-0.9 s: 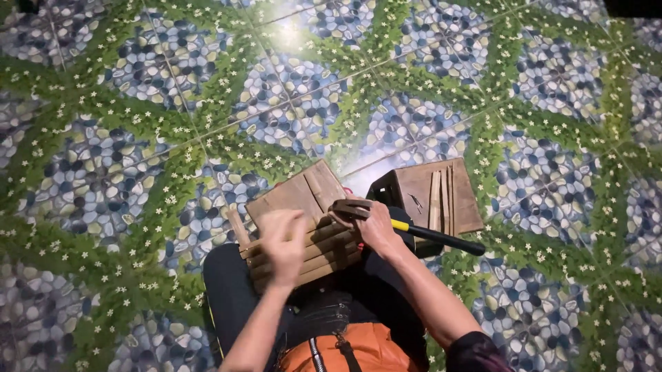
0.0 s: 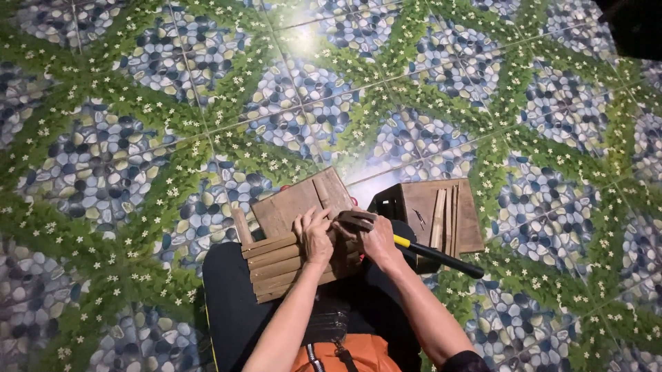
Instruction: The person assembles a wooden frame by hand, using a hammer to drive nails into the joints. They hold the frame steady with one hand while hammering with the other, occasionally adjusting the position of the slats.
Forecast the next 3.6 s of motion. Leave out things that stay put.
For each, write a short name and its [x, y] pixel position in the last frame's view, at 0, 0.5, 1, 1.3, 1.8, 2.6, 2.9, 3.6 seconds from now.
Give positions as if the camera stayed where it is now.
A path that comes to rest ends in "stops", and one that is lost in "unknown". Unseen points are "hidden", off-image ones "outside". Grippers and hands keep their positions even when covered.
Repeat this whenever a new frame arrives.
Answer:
claw hammer with yellow and black handle: [403, 243] [403, 246] [407, 249] [404, 248] [404, 248] [405, 251] [407, 250] [411, 254]

